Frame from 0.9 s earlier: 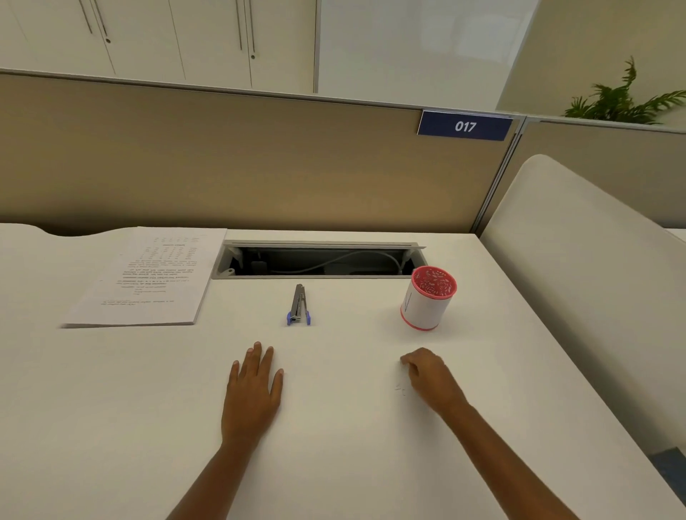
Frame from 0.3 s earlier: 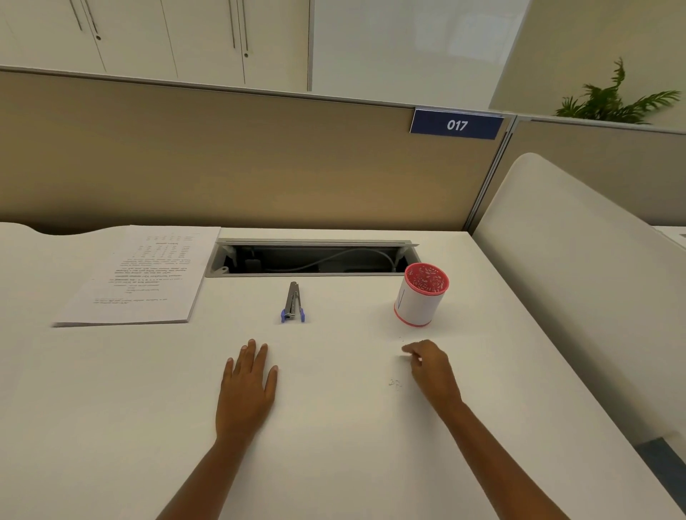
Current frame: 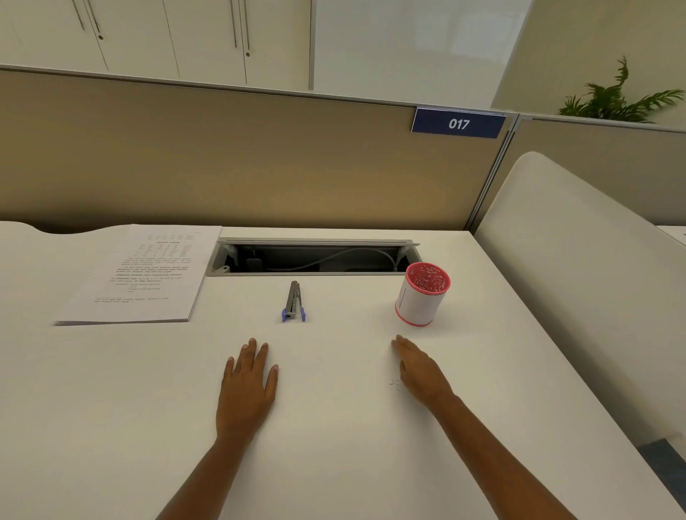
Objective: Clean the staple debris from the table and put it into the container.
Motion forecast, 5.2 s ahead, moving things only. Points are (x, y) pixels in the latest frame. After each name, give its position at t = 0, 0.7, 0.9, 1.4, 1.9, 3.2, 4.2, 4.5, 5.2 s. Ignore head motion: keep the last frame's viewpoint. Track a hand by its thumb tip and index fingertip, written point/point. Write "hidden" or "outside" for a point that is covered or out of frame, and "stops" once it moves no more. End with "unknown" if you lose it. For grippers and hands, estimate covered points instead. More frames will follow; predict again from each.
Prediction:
bunch of small metal staple debris: (394, 384) hidden hidden hidden hidden (388, 398) hidden hidden hidden
left hand: (273, 367)/(262, 344) (274, 368)/(262, 348) (274, 369)/(262, 346) (273, 368)/(262, 346) (273, 368)/(261, 345) (273, 367)/(262, 349) stops
right hand: (408, 357)/(397, 333) (407, 401)/(395, 401) (402, 393)/(390, 396) (400, 402)/(395, 404) (398, 393)/(387, 394) (391, 399)/(385, 396) (418, 330)/(419, 328) (446, 264)/(446, 259) (415, 347)/(412, 349)

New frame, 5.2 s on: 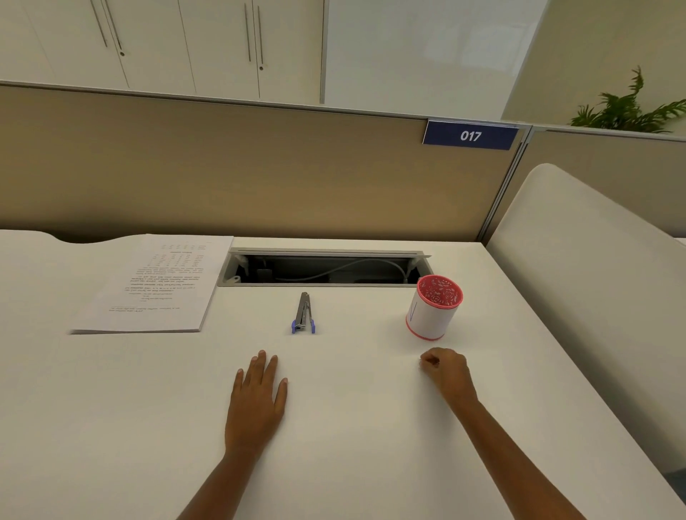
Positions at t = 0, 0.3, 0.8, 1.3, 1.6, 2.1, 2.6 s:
right hand: (426, 362)/(423, 364) (427, 363)/(424, 369) (436, 363)/(429, 366) (434, 360)/(429, 373) (433, 366)/(426, 369) (438, 375)/(428, 368) (430, 369)/(429, 380)

